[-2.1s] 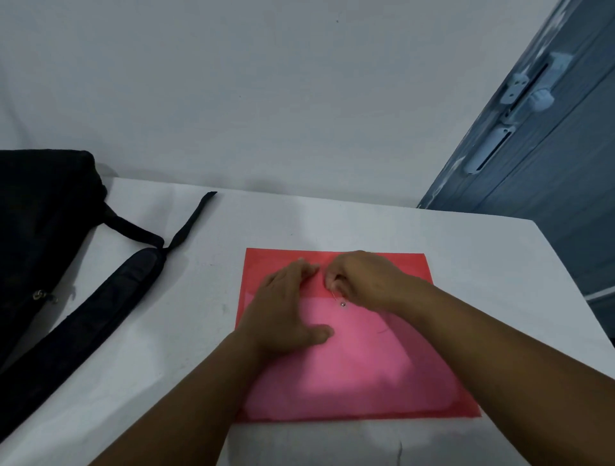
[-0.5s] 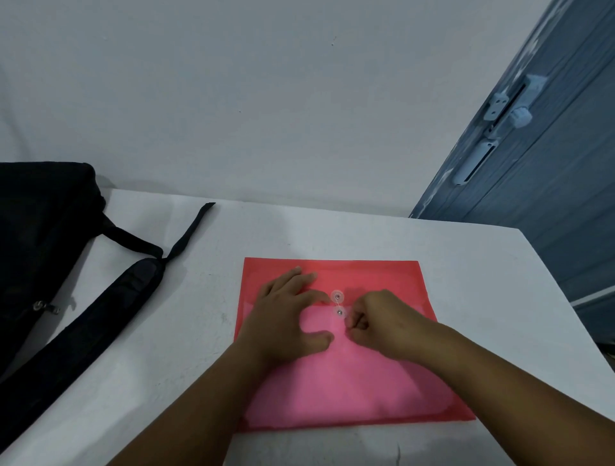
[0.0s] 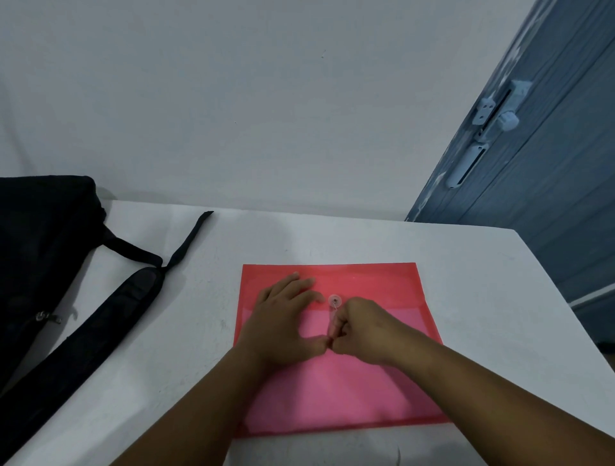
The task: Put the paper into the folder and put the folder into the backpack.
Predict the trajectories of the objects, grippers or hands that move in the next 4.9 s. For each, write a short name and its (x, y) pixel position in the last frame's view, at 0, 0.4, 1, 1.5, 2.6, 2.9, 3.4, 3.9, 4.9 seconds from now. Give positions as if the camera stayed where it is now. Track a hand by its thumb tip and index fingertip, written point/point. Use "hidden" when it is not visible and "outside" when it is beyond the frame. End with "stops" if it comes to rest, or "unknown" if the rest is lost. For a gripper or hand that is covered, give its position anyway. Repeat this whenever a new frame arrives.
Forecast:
left hand: (325, 341)/(321, 296) (323, 344)/(308, 279) (323, 344)/(323, 305) (324, 344)/(323, 304) (323, 342)/(317, 290) (325, 340)/(311, 279) (325, 338)/(310, 283) (325, 340)/(312, 281) (323, 335)/(315, 302)
right hand: (335, 339)/(330, 343) (332, 310)/(317, 317) (324, 293)/(338, 290) (344, 294)/(361, 303) (335, 312)/(332, 311) (333, 307)/(326, 306) (347, 288)/(347, 296) (358, 315)/(355, 318) (343, 310)/(346, 304)

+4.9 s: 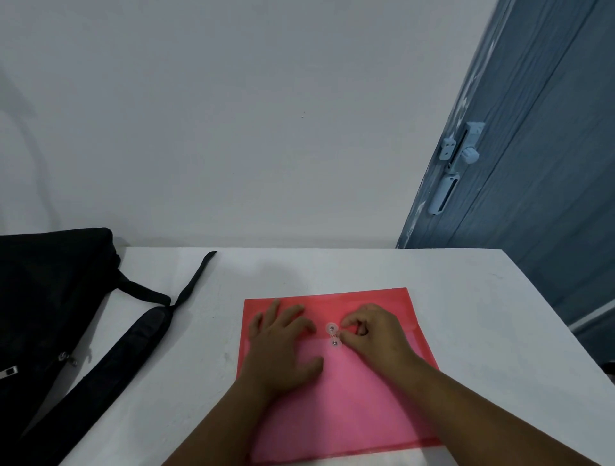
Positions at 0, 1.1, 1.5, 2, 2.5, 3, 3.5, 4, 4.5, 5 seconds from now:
red plastic folder: (339, 369) (339, 375) (344, 389) (291, 430) outside outside outside outside outside outside
black backpack: (48, 312) (48, 312) (48, 312) (48, 312) (48, 312) outside outside outside (24, 370) (25, 333)
left hand: (320, 361)/(312, 330) (274, 330)/(240, 319) (280, 388)/(259, 372) outside/(177, 461) outside outside outside outside outside outside
right hand: (339, 336)/(341, 330) (379, 374)/(395, 328) (390, 380)/(417, 337) (375, 395)/(374, 369) (287, 440)/(281, 406) outside outside outside outside outside

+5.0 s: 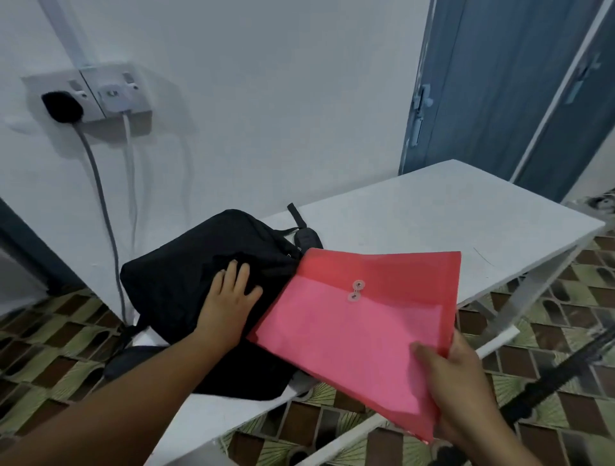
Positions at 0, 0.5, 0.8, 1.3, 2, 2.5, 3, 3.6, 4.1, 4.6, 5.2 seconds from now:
red plastic folder: (363, 327) (350, 346) (329, 343) (326, 349) (309, 327) (270, 319) (274, 343) hidden hidden hidden hidden
black backpack: (211, 293) (214, 292) (211, 292) (203, 296) (207, 308) (217, 307) (229, 298) (277, 285) (287, 278) (307, 261) (326, 249)
left hand: (237, 312)/(255, 282) (250, 306)/(246, 307) (232, 303)/(238, 306) (245, 307)/(240, 305) (230, 300)/(232, 299) (240, 299)/(244, 293) (287, 294)/(295, 272) (325, 285)/(330, 293) (327, 261)/(318, 255) (320, 255)/(319, 262) (235, 339)/(249, 349)
right hand: (414, 347)/(411, 326) (408, 363)/(405, 339) (386, 358)/(377, 333) (393, 366)/(378, 345) (362, 343)/(351, 324) (272, 329)/(279, 316) (291, 330)/(288, 333) (341, 258)/(332, 255) (321, 260)/(325, 264) (319, 260)/(314, 261) (318, 270)/(310, 259)

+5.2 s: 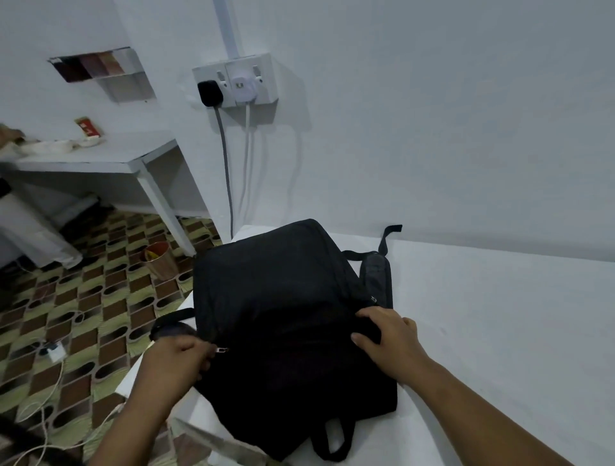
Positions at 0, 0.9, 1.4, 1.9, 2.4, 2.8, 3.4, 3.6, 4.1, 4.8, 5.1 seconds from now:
black backpack: (290, 331) (290, 323) (286, 320) (265, 301) (253, 309) (265, 324) (284, 337) (283, 334) (279, 328) (282, 318) (263, 332)
left hand: (210, 348)/(206, 369) (349, 292)/(366, 287) (349, 280)/(360, 292) (395, 318)/(392, 332) (350, 438)/(349, 421) (351, 409)/(336, 421) (212, 416)/(196, 440) (184, 403)/(183, 420) (213, 365)/(213, 374) (230, 305)/(235, 287) (235, 371)/(197, 364)
right hand: (352, 332)/(355, 311) (382, 303)/(383, 310) (421, 342)/(413, 350) (404, 421)/(386, 399) (360, 412)/(348, 426) (373, 396)/(357, 430) (376, 393)/(372, 420) (378, 396)/(372, 422) (410, 389)/(401, 411) (335, 420)/(328, 382) (289, 363)/(346, 363)

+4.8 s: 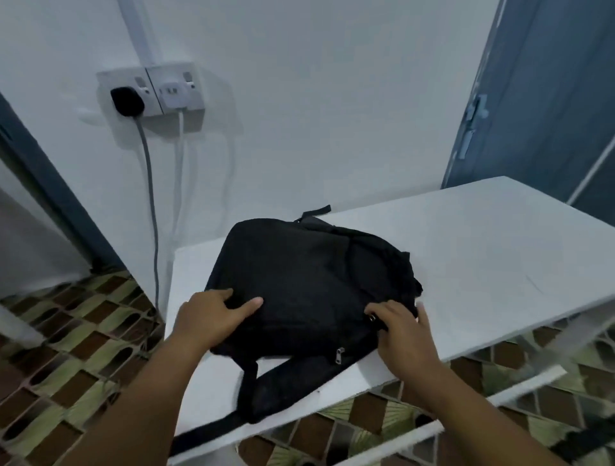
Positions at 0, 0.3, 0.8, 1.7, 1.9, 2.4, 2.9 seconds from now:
black backpack: (307, 288) (310, 298) (316, 296) (359, 263) (372, 236) (381, 142) (371, 159)
left hand: (262, 296)/(237, 291) (312, 335)/(269, 354) (270, 260)/(271, 253) (325, 230)/(298, 236) (342, 227)/(314, 204) (355, 177)/(336, 149) (343, 176)/(330, 179)
right hand: (384, 334)/(366, 313) (345, 308)/(377, 289) (363, 284)/(387, 259) (395, 230)/(387, 244) (411, 211)/(399, 218) (425, 160)/(419, 139) (417, 173)/(406, 179)

